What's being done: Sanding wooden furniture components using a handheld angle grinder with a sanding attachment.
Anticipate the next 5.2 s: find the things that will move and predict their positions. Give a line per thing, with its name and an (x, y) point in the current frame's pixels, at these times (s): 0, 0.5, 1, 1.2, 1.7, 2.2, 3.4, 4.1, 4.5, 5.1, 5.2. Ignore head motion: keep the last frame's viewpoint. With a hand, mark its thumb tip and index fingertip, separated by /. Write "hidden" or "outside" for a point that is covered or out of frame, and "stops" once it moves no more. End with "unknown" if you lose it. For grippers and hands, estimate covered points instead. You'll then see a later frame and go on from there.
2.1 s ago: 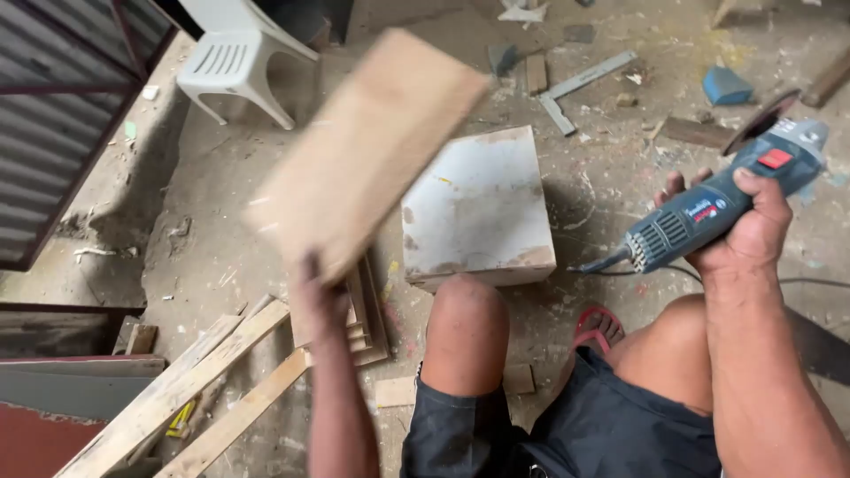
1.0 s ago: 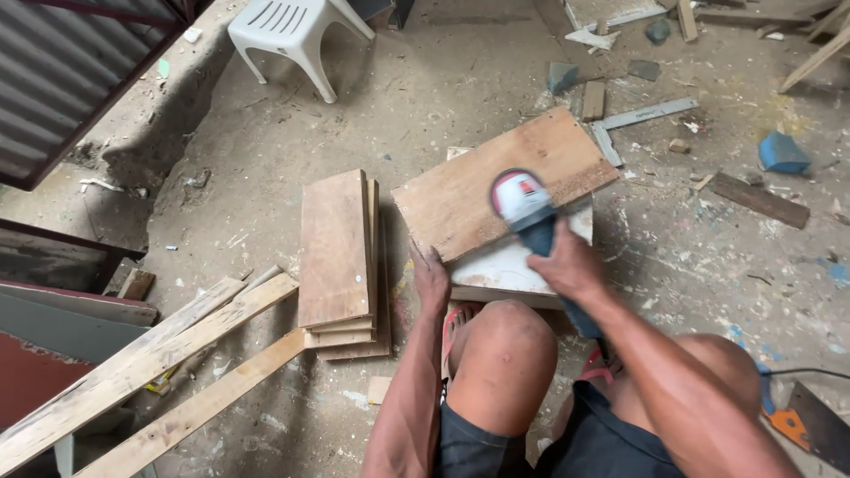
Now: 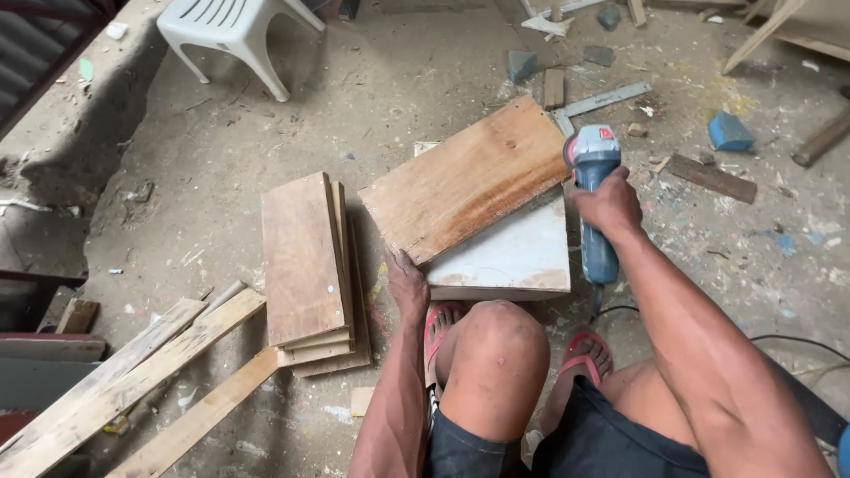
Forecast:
wood-framed plywood panel: (467, 179) (467, 183) (465, 173) (456, 181) (457, 180) (467, 181) (564, 210) (512, 164) stops
blue angle grinder with sanding disc: (595, 199) (569, 221) (530, 224) (495, 248) (550, 211) (506, 268) (740, 341) (496, 267) (492, 264) (498, 256) (488, 264)
left hand: (398, 250)/(387, 242) (398, 259)/(387, 250) (390, 253)/(376, 239) (381, 263)/(370, 250) (384, 256)/(373, 244) (357, 271)/(383, 248) (453, 287)/(449, 264) (435, 255)/(435, 232) (443, 256)/(435, 237) stops
right hand: (571, 195)/(612, 178) (551, 221)/(580, 206) (514, 244)/(540, 210) (488, 271)/(501, 226) (538, 234)/(564, 199) (501, 291)/(493, 249) (682, 220)/(671, 220) (468, 282)/(470, 191) (462, 267)/(488, 194) (456, 274)/(496, 206) (452, 277)/(487, 207)

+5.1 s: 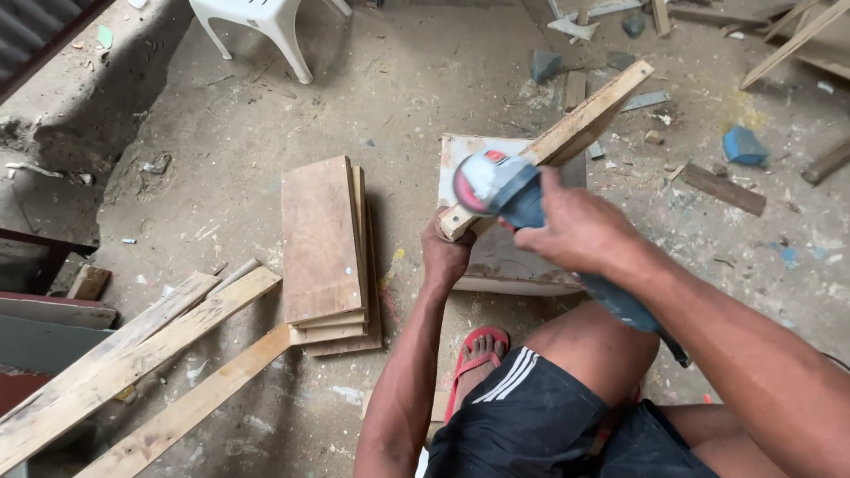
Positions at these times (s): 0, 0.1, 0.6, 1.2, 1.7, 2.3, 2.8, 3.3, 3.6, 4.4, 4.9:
blue angle grinder with sanding disc: (547, 228) (534, 235) (532, 235) (637, 159) (703, 105) (711, 93) (666, 127) (620, 149) (629, 162) (567, 210) (530, 230)
right hand: (508, 240)/(548, 183) (501, 243)/(537, 184) (506, 246)/(538, 191) (606, 163)/(646, 129) (667, 97)/(725, 70) (672, 84)/(722, 70) (635, 126)/(686, 89) (588, 153)/(632, 109) (598, 164)/(633, 128) (534, 216)/(567, 173) (494, 236)/(528, 186)

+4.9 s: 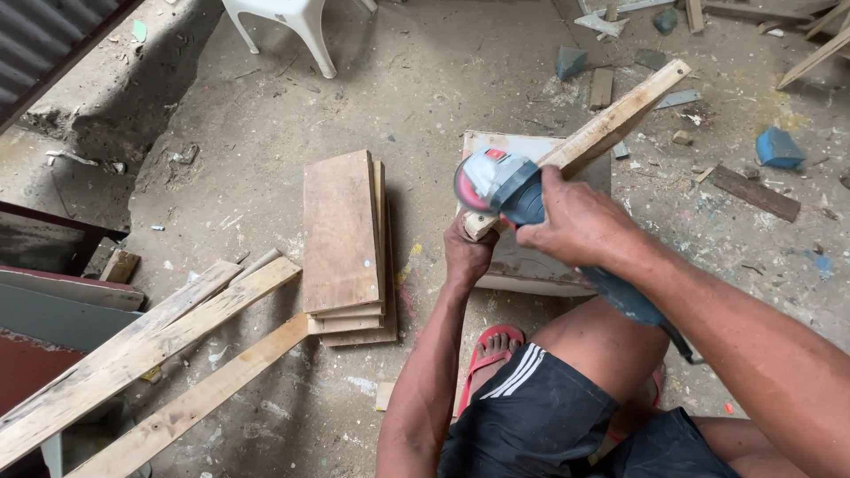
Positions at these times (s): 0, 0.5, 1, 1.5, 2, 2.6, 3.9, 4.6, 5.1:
blue angle grinder with sanding disc: (551, 228) (558, 245) (578, 239) (693, 151) (733, 124) (626, 193) (717, 121) (651, 180) (595, 214)
right hand: (515, 233)/(550, 183) (533, 254)/(565, 196) (549, 245)/(588, 191) (666, 155)/(718, 119) (704, 125)/(754, 98) (606, 202)/(631, 159) (687, 122)/(735, 89) (617, 185)/(655, 152) (575, 220)/(595, 180)

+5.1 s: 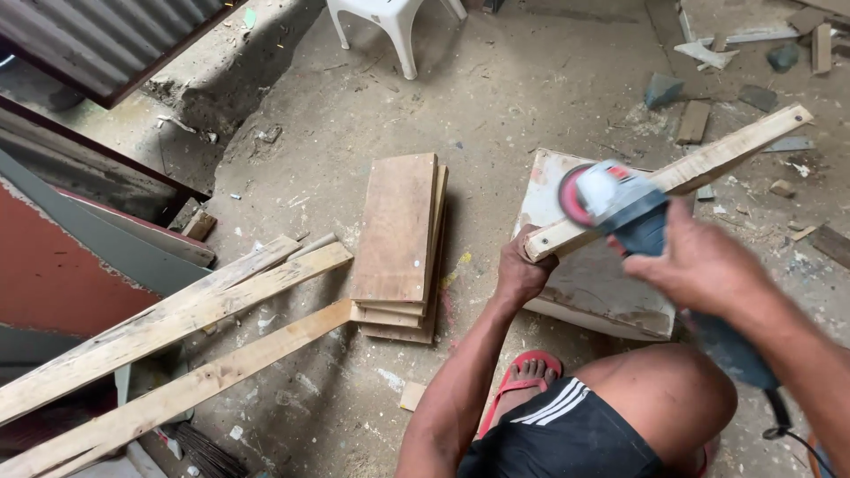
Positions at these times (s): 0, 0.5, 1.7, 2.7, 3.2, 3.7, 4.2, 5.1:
wood-framed plywood panel: (671, 183) (657, 188) (612, 214) (619, 210) (613, 213) (620, 208) (622, 199) (611, 206)
blue angle grinder with sanding disc: (667, 259) hidden (698, 284) (711, 280) (692, 295) (697, 276) (774, 239) (767, 228)
left hand: (555, 255)/(554, 235) (546, 258)/(547, 236) (509, 228)/(497, 239) (509, 219)/(503, 230) (518, 221)/(494, 222) (524, 217)/(506, 221) (550, 209)/(504, 214) (521, 222)/(510, 221)

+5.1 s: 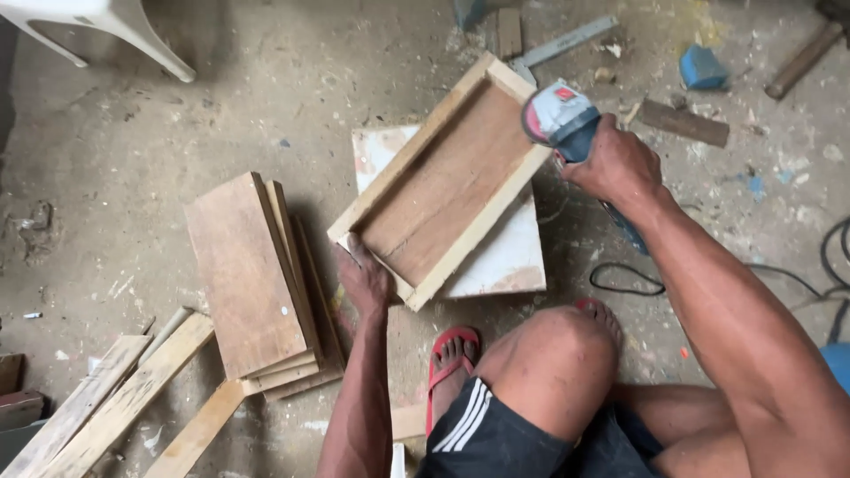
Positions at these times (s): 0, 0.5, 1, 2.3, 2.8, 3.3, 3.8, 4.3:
blue angle grinder with sanding disc: (587, 155) (524, 223) (492, 291) (577, 193) (546, 222) (624, 142) (625, 145) (525, 242)
left hand: (365, 239)/(359, 235) (350, 238)/(353, 239) (343, 239)/(335, 241) (348, 239)/(338, 240) (367, 233)/(332, 244) (369, 235)/(334, 242) (346, 244)/(362, 242) (343, 239)/(337, 237)
right hand: (563, 167)/(603, 137) (518, 246)/(538, 202) (480, 312)/(478, 263) (558, 215)/(592, 182) (535, 238)/(561, 202) (601, 149)/(643, 121) (604, 168)/(642, 130) (517, 266)/(537, 217)

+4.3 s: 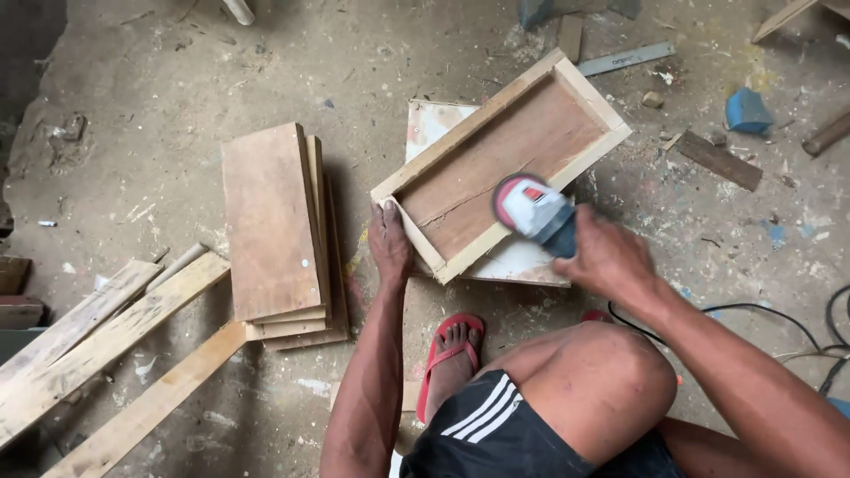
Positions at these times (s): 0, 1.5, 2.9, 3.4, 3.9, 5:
wood-framed plywood panel: (499, 165) (508, 173) (513, 172) stops
blue angle grinder with sanding disc: (568, 239) (471, 198) (449, 211) (556, 123) (638, 78) (545, 139)
left hand: (390, 202)/(378, 201) (456, 258)/(406, 238) (458, 261)/(406, 240) (463, 262)/(409, 238) stops
right hand: (557, 261)/(584, 217) (453, 215)/(484, 180) (442, 229)/(463, 190) (538, 128)/(571, 103) (616, 74)/(666, 49) (524, 145)/(558, 119)

